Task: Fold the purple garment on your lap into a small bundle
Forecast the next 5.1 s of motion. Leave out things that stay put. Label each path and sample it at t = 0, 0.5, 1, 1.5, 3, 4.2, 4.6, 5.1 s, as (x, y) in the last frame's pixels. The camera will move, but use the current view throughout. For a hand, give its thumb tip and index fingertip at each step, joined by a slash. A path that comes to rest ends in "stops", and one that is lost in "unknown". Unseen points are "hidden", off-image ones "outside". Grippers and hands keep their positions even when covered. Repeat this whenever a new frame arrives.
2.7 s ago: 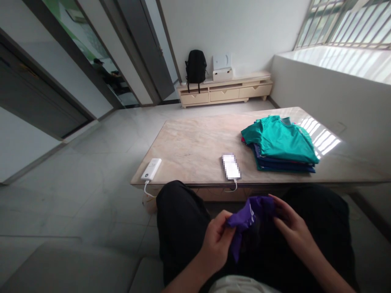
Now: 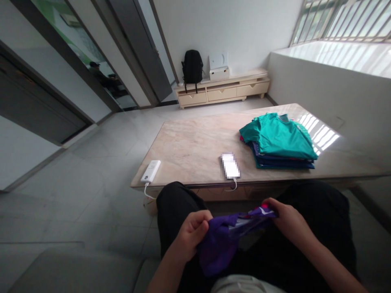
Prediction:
purple garment with white print: (229, 234) (255, 214) (262, 220) (262, 225) (248, 210) stops
left hand: (208, 220)/(208, 233) (220, 205)/(227, 204) (246, 221)/(246, 211) (263, 236)/(265, 227) (209, 208)/(216, 199) (250, 213)/(244, 222) (252, 223)/(247, 229) (248, 226)/(247, 230)
right hand: (271, 217)/(261, 207) (278, 208)/(270, 207) (275, 211)/(267, 211) (268, 229)/(255, 217) (290, 202)/(287, 198) (249, 215)/(250, 223) (249, 217)/(250, 227) (247, 220)/(250, 229)

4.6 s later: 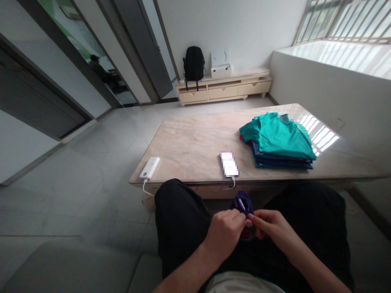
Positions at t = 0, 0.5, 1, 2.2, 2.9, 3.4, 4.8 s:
purple garment with white print: (244, 210) (244, 210) (244, 208) (243, 215) (244, 226) (244, 223) (243, 213)
left hand: (249, 221)/(244, 226) (245, 223)/(244, 227) (244, 220)/(242, 226) (244, 224)/(242, 227) (249, 232)/(244, 234) (253, 233)/(246, 231) (231, 201)/(234, 204)
right hand: (246, 215)/(247, 225) (245, 218)/(247, 227) (245, 216)/(246, 224) (251, 221)/(244, 212) (246, 230)/(241, 222) (245, 222)/(245, 222) (251, 208)/(249, 203)

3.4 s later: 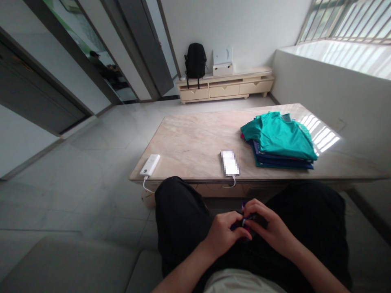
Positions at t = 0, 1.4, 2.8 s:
purple garment with white print: (244, 221) (243, 212) (258, 216)
left hand: (253, 231)/(246, 229) (232, 199)/(234, 202) (246, 234)/(240, 227)
right hand: (246, 220)/(245, 220) (252, 207)/(249, 202) (264, 208)/(260, 204)

